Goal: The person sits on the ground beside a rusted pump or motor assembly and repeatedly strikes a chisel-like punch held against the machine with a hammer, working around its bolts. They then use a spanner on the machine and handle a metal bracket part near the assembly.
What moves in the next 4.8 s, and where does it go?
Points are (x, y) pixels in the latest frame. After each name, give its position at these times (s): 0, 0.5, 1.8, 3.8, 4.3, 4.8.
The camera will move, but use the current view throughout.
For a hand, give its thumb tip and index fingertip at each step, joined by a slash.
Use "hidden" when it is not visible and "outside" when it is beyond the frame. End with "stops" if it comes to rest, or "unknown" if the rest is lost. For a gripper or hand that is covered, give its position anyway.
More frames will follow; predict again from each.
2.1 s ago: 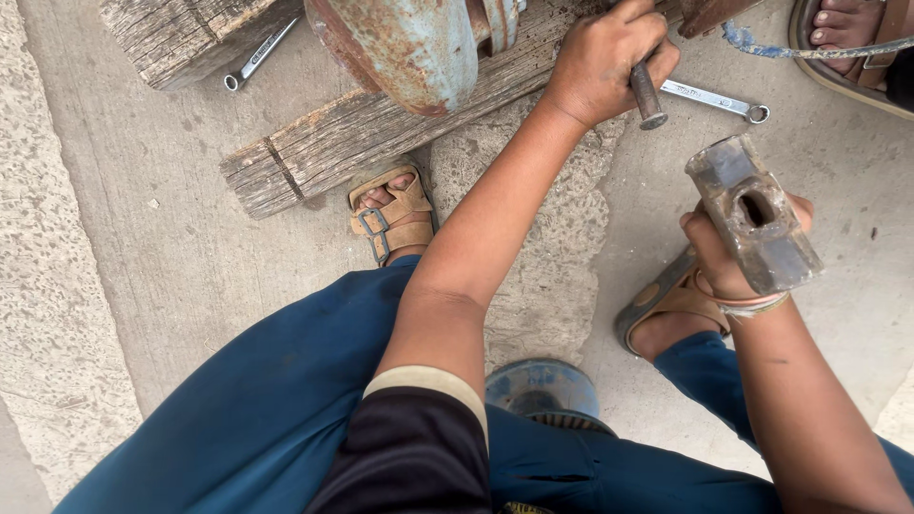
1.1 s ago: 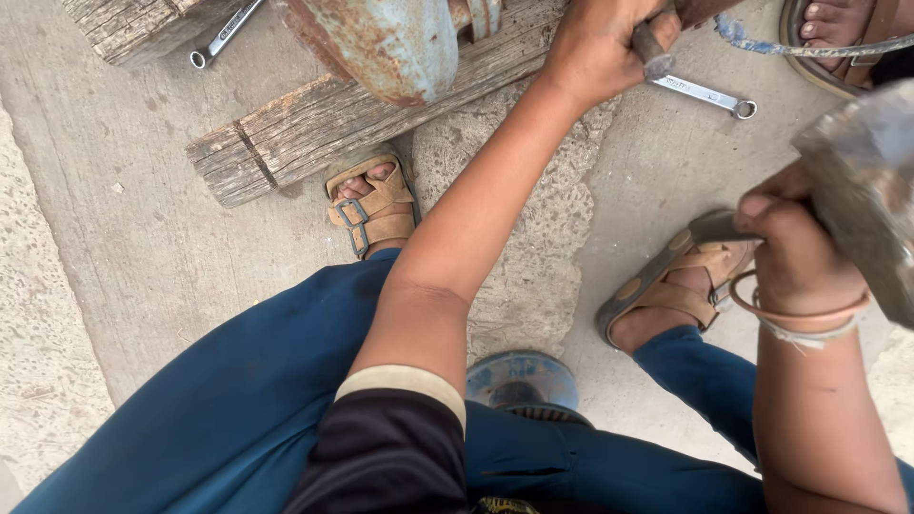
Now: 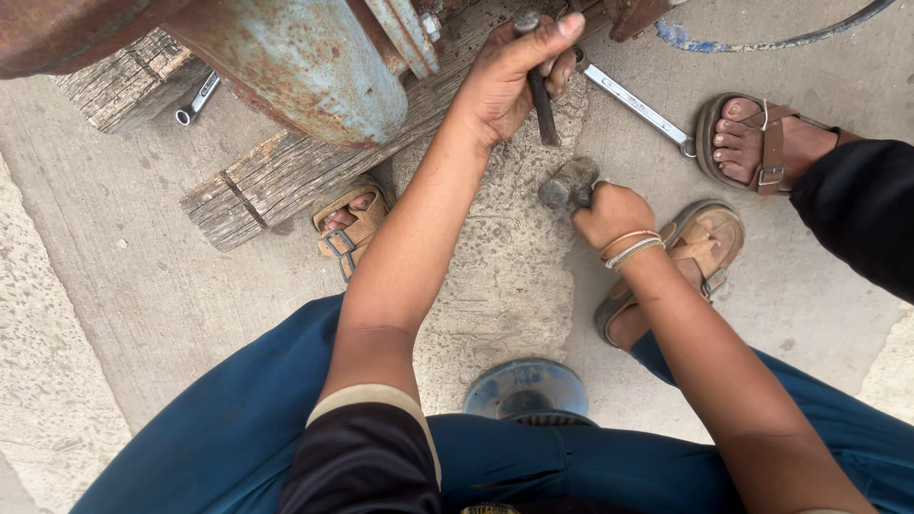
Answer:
short steel sledge hammer: (574, 188) (585, 188) (597, 186) (782, 160) (687, 184) (624, 200)
steel chisel punch: (537, 83) (595, 94) (604, 79) hidden hidden hidden
left hand: (579, 40)/(559, 58) (622, 79)/(599, 77) (641, 60)/(617, 68) unknown
right hand: (583, 213)/(597, 206) (592, 208)/(605, 205) (600, 209)/(610, 210) (722, 172)/(724, 181) (770, 224)/(793, 219) (603, 223)/(613, 226)

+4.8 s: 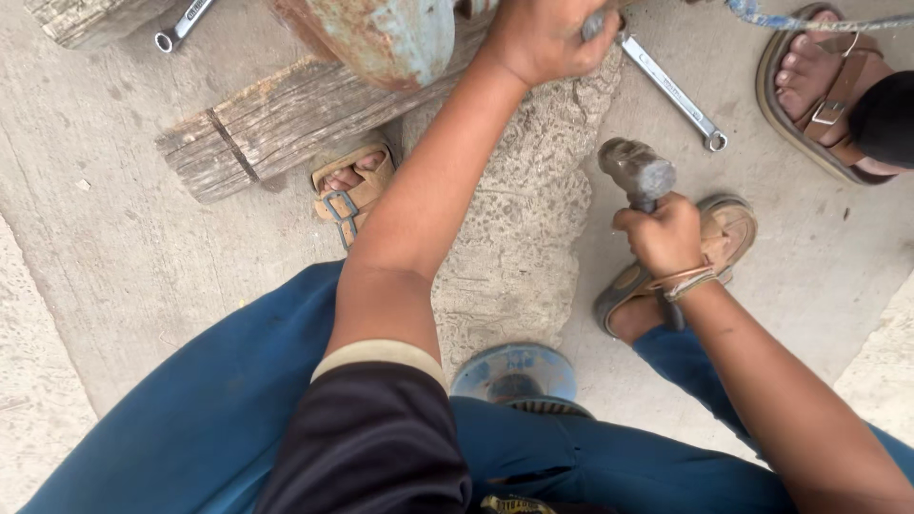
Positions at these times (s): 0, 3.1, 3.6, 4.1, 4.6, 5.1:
short steel sledge hammer: (643, 186) outside (643, 161) (596, 189) (598, 203) (597, 201)
steel chisel punch: hidden hidden outside (586, 53) (621, 44) (626, 60)
right hand: (618, 208)/(627, 212) outside (644, 194)/(694, 198) (590, 213)/(620, 203) (594, 227)/(624, 220) (593, 225)/(623, 221)

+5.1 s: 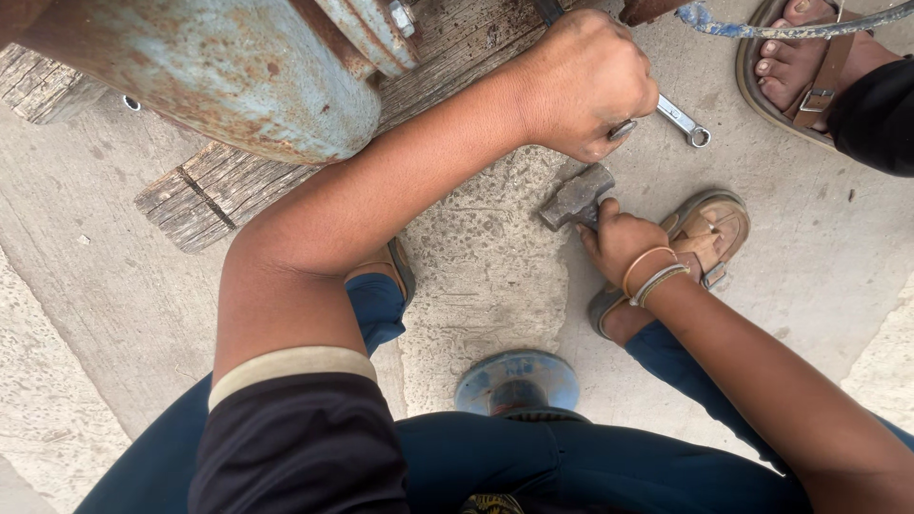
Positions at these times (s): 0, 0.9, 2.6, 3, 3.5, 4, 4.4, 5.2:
short steel sledge hammer: (583, 203) (585, 201) (737, 291) (687, 265) (671, 234) (628, 215) (637, 244) (639, 240)
steel chisel punch: (586, 71) (579, 82) (619, 103) (615, 104) (610, 104) (586, 66) (581, 131) (587, 129)
left hand: (608, 129)/(611, 109) (575, 133)/(586, 120) (611, 106)/(639, 109) (596, 104)/(615, 100) (582, 105)/(592, 99) (584, 84)/(597, 76) (564, 122)/(575, 106) (569, 126)/(585, 105)
right hand: (580, 228)/(612, 220) (581, 228)/(613, 217) (774, 254)/(750, 262) (702, 247)/(689, 255) (687, 210)/(674, 222) (636, 183)/(627, 198) (634, 225)/(633, 233) (626, 220)/(634, 225)

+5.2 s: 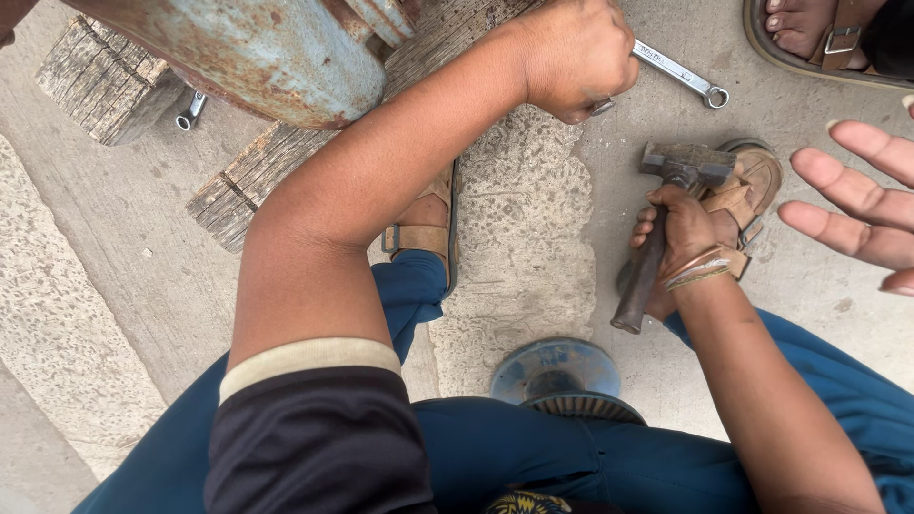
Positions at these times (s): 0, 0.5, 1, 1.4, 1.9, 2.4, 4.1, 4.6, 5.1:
short steel sledge hammer: (668, 211) (687, 204) (778, 235) (802, 227) (795, 220) (799, 259) hidden hidden hidden
steel chisel punch: (597, 97) (525, 75) (658, 156) (744, 59) outside hidden hidden hidden hidden
left hand: (579, 98)/(592, 73) (555, 144)/(560, 131) (638, 170)/(661, 139) (683, 104)/(701, 64) outside unknown
right hand: (652, 193)/(661, 197) (664, 174)/(660, 174) (796, 178)/(746, 188) (791, 202)/(756, 204) (784, 182)/(755, 187) (795, 216)/(769, 213) (886, 400)/outside (712, 362)/(714, 330) outside/(62, 294)

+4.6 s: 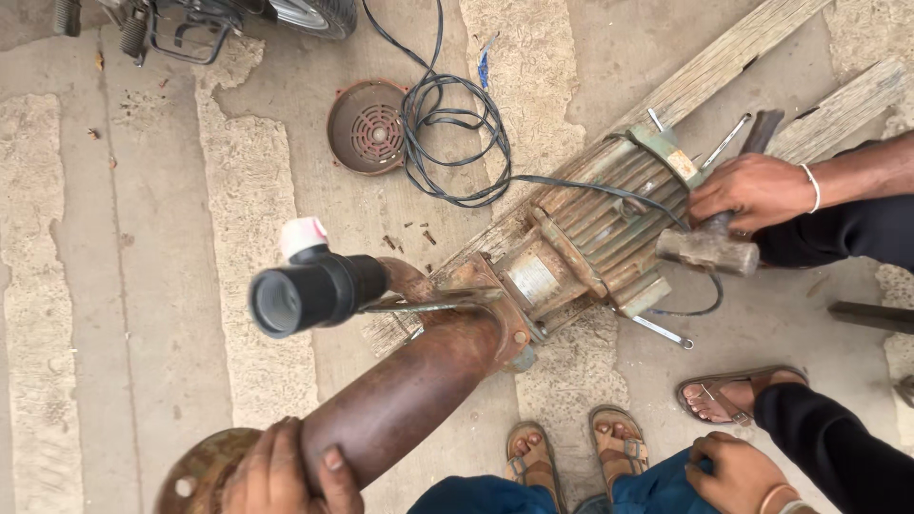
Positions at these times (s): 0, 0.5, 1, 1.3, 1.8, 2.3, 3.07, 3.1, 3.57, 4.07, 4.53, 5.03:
left hand: (327, 447)/(283, 424) (397, 435)/(353, 427) (397, 449)/(383, 431) (385, 410)/(389, 425) (394, 425)/(387, 427) outside outside outside outside outside outside (610, 197)/(600, 194)
right hand: (688, 474)/(691, 461) (473, 410)/(478, 417) (438, 394)/(477, 439) (431, 392)/(482, 444) (444, 403)/(487, 458) (424, 428)/(498, 491) (410, 328)/(443, 373) (415, 316)/(456, 352) (497, 45)/(431, 77) outside outside (583, 187)/(561, 200)

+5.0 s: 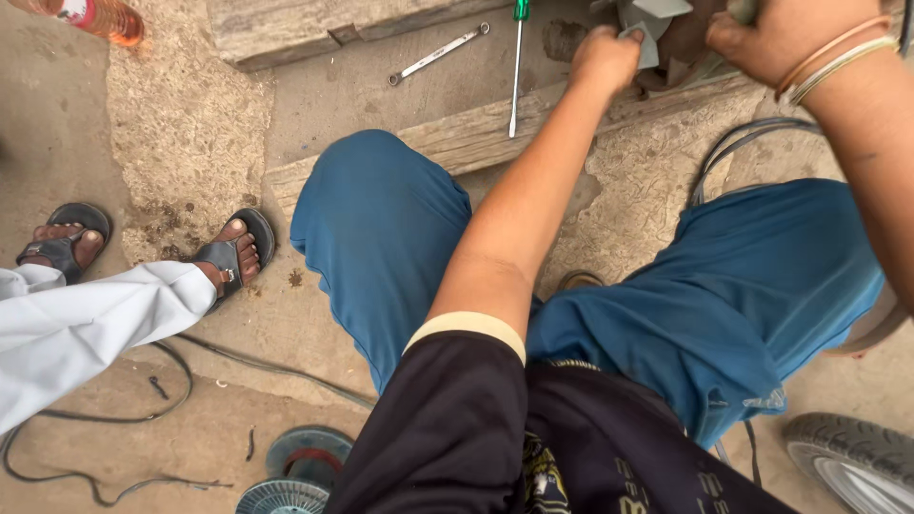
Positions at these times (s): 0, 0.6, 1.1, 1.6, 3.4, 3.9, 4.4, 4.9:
green-handled screwdriver: (517, 57) (517, 57) (517, 57) (517, 57) (517, 57) (517, 57) (555, 47) (539, 41)
left hand: (661, 3)/(639, 37) (656, 28)/(631, 37) unknown
right hand: (718, 24)/(763, 17) outside/(771, 25) (727, 4)/(746, 28) (722, 8)/(771, 21) unknown

